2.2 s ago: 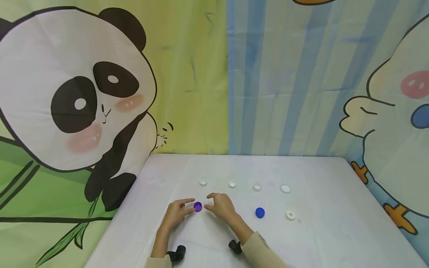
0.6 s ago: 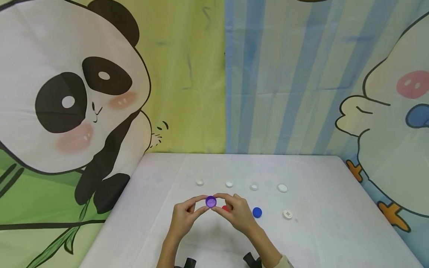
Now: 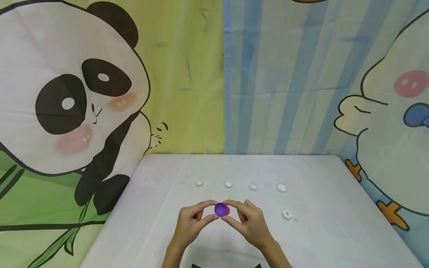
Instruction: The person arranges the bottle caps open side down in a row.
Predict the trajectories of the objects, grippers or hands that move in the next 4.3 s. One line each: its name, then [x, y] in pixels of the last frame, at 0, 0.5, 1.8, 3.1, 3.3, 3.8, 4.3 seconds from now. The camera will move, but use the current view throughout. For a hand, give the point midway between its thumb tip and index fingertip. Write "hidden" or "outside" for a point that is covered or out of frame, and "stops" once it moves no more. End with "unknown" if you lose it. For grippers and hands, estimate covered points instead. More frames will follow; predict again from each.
purple bottle cap: [221, 210] [225, 210] [229, 210] [229, 211] [225, 210] [206, 200] [198, 205]
left hand: [215, 212] [218, 209] [223, 213] [224, 214] [220, 213] [202, 202] [193, 207]
right hand: [222, 213] [227, 214] [231, 212] [231, 213] [226, 211] [205, 202] [197, 206]

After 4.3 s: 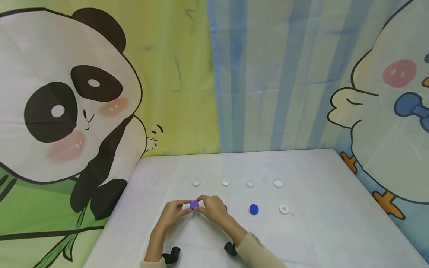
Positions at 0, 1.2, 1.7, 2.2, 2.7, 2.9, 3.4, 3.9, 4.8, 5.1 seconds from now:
white bottle cap with blue logo: [196, 182] [196, 182] [196, 182] [196, 183] [197, 180] [197, 177] [208, 190] [216, 195] [221, 200] [222, 201]
left hand: [190, 207] [184, 208] [187, 184] [194, 184] [194, 182] [196, 180] [206, 192] [214, 198] [218, 202] [220, 204]
right hand: [194, 206] [196, 207] [197, 186] [197, 186] [197, 182] [199, 180] [209, 193] [218, 199] [224, 204] [225, 205]

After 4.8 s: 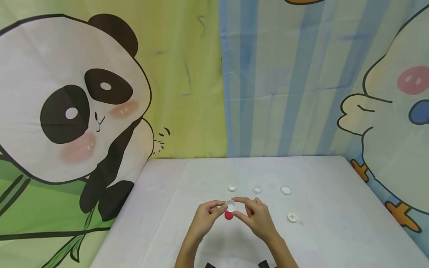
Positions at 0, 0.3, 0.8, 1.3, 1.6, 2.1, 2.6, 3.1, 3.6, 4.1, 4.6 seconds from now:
white bottle cap with blue logo: [230, 205] [231, 206] [231, 204] [234, 206] [233, 208] [234, 209] [235, 208] [234, 207] [232, 208] [220, 191] [207, 177]
left hand: [226, 207] [227, 208] [227, 206] [229, 209] [229, 211] [230, 212] [231, 211] [230, 212] [228, 211] [217, 195] [203, 179]
right hand: [232, 210] [233, 210] [235, 209] [237, 207] [235, 209] [236, 211] [236, 210] [235, 211] [233, 211] [221, 194] [206, 179]

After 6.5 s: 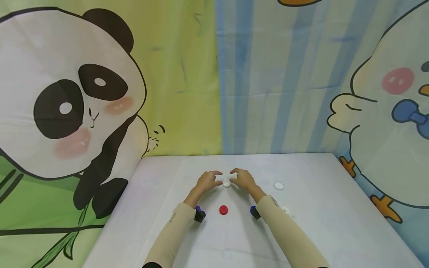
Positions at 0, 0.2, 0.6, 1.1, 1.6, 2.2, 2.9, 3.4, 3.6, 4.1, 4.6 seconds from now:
white bottle cap with gray-green print: [227, 184] [227, 184] [227, 183] [227, 173] [234, 183] [236, 192] [235, 195] stops
left hand: [220, 180] [222, 184] [224, 186] [225, 175] [229, 185] [231, 195] [228, 198] [230, 201] stops
right hand: [228, 178] [228, 183] [226, 185] [226, 175] [232, 185] [234, 195] [234, 199] [233, 200] stops

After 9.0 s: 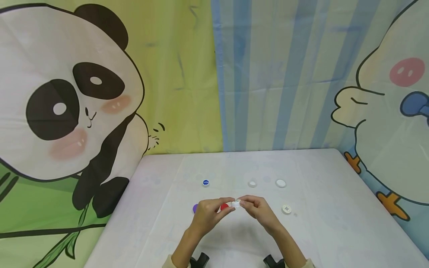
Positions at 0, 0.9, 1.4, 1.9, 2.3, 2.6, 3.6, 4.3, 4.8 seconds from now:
white bottle cap with gray-green print: [236, 203] [235, 199] [230, 181] [228, 180] [228, 185] [228, 186] hidden [226, 187] hidden
plain white bottle cap: [252, 183] [252, 183] [252, 183] [252, 183] [252, 183] [252, 183] [252, 183] [254, 182] [256, 173]
left hand: [232, 207] [230, 202] [226, 184] [225, 183] [225, 186] [224, 186] [246, 179] [250, 183] [253, 174]
right hand: [237, 204] [236, 201] [230, 184] [228, 183] [229, 186] [228, 188] [253, 178] [255, 184] [257, 176]

